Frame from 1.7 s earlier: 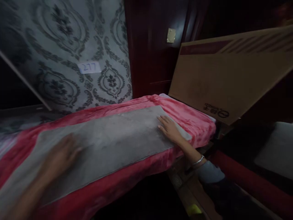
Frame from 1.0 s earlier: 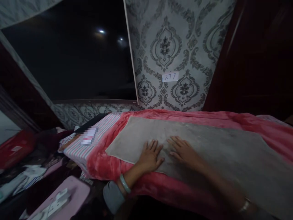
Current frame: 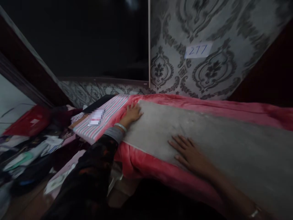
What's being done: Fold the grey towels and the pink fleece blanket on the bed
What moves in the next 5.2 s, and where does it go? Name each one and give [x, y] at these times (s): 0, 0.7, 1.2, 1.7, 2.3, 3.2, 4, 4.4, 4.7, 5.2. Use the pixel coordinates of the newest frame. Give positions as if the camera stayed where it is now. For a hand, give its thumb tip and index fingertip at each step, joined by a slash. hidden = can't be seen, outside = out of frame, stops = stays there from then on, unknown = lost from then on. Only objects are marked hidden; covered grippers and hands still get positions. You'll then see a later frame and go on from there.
left hand: [143, 116]/[142, 111] [135, 149]/[138, 139] [131, 143]/[133, 143] [128, 143]/[130, 145] [160, 144]/[164, 132] [186, 147]/[189, 137] [186, 148]/[190, 138] [188, 149]/[191, 139] [186, 149]/[190, 138] [224, 144]/[228, 132]
right hand: [174, 157]/[168, 144] [170, 163]/[166, 149] [172, 159]/[167, 159] [170, 162]/[168, 165] [209, 158]/[208, 145] [281, 178]/[287, 166] [269, 165]/[270, 153] [267, 164]/[274, 153] [266, 165]/[272, 153] [235, 135]/[231, 124]

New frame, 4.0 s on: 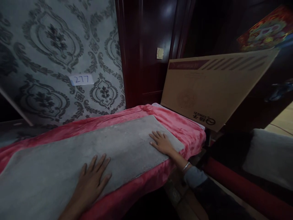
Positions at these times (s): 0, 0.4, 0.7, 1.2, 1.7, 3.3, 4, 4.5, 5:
left hand: [108, 174]/[109, 160] [109, 174]/[110, 160] [107, 176]/[109, 161] [131, 146]/[130, 135] [132, 148]/[132, 138] unknown
right hand: [150, 142]/[149, 135] [150, 143]/[150, 134] [150, 143]/[150, 134] [133, 135]/[131, 129] [148, 121]/[148, 119] [133, 130]/[133, 126] [136, 127]/[136, 123] [148, 126]/[149, 123] [162, 138]/[162, 133]

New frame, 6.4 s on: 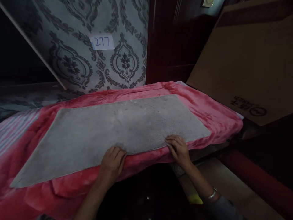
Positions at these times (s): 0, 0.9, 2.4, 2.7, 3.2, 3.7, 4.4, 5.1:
grey towel: [126, 128] [126, 128] [126, 128] [126, 128] [140, 129] [153, 125] stops
left hand: [125, 153]/[127, 155] [149, 133]/[152, 123] [46, 166]/[34, 161] unknown
right hand: [168, 144]/[164, 143] [165, 130]/[167, 120] unknown

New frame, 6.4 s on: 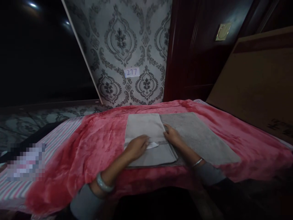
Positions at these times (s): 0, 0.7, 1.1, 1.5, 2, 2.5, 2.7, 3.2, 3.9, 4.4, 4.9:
grey towel: [173, 137] [171, 139] [171, 139] [171, 139] [171, 139] [171, 139] [169, 138] [163, 135] [157, 138] stops
left hand: [147, 144]/[152, 141] [143, 131]/[142, 124] [143, 131]/[142, 124] [141, 125]/[140, 119] [138, 124]/[135, 119] [131, 135]/[128, 130] unknown
right hand: [165, 132]/[163, 125] [148, 129]/[150, 122] [147, 122]/[147, 116] [147, 124]/[149, 118] [147, 123]/[149, 117] [160, 140]/[158, 131] [164, 145]/[161, 136] [159, 144]/[156, 134] [170, 146]/[167, 138] [171, 149]/[168, 142] [159, 162]/[153, 158]

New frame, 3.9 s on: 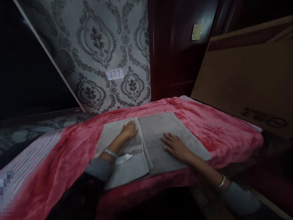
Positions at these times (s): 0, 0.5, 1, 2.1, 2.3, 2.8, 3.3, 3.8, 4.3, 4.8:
grey towel: [147, 144] [147, 144] [147, 144] [147, 144] [147, 144] [147, 144] [147, 144] [145, 146] [130, 147] [130, 151]
left hand: [136, 129]/[135, 122] [143, 126]/[141, 122] [144, 126]/[140, 121] [142, 125]/[140, 121] [142, 126]/[140, 121] [141, 124]/[138, 120] [139, 131]/[139, 125] [142, 143]/[143, 134] [117, 127]/[125, 126] [123, 129]/[125, 129]
right hand: [162, 148]/[159, 139] [164, 151]/[160, 143] [153, 168]/[147, 165] [150, 172]/[143, 167] [146, 182]/[138, 171] [155, 179]/[146, 169] [192, 138]/[192, 130] [189, 139]/[185, 137] [122, 148]/[118, 144] [150, 135]/[148, 133]

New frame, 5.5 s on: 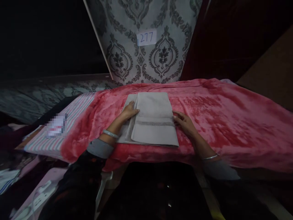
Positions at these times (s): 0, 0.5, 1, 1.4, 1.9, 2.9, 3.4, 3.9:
left hand: [138, 111]/[134, 102] [136, 118]/[137, 107] [135, 119]/[136, 108] [137, 121]/[135, 122] [136, 122]/[136, 123] [154, 105]/[154, 99] [150, 102]/[149, 96] [144, 100]/[140, 95]
right hand: [173, 116]/[171, 112] [169, 120]/[170, 111] [170, 119]/[170, 112] [157, 128]/[154, 121] [156, 131]/[153, 124] [144, 138]/[139, 124] [151, 102]/[150, 95] [154, 102]/[157, 97]

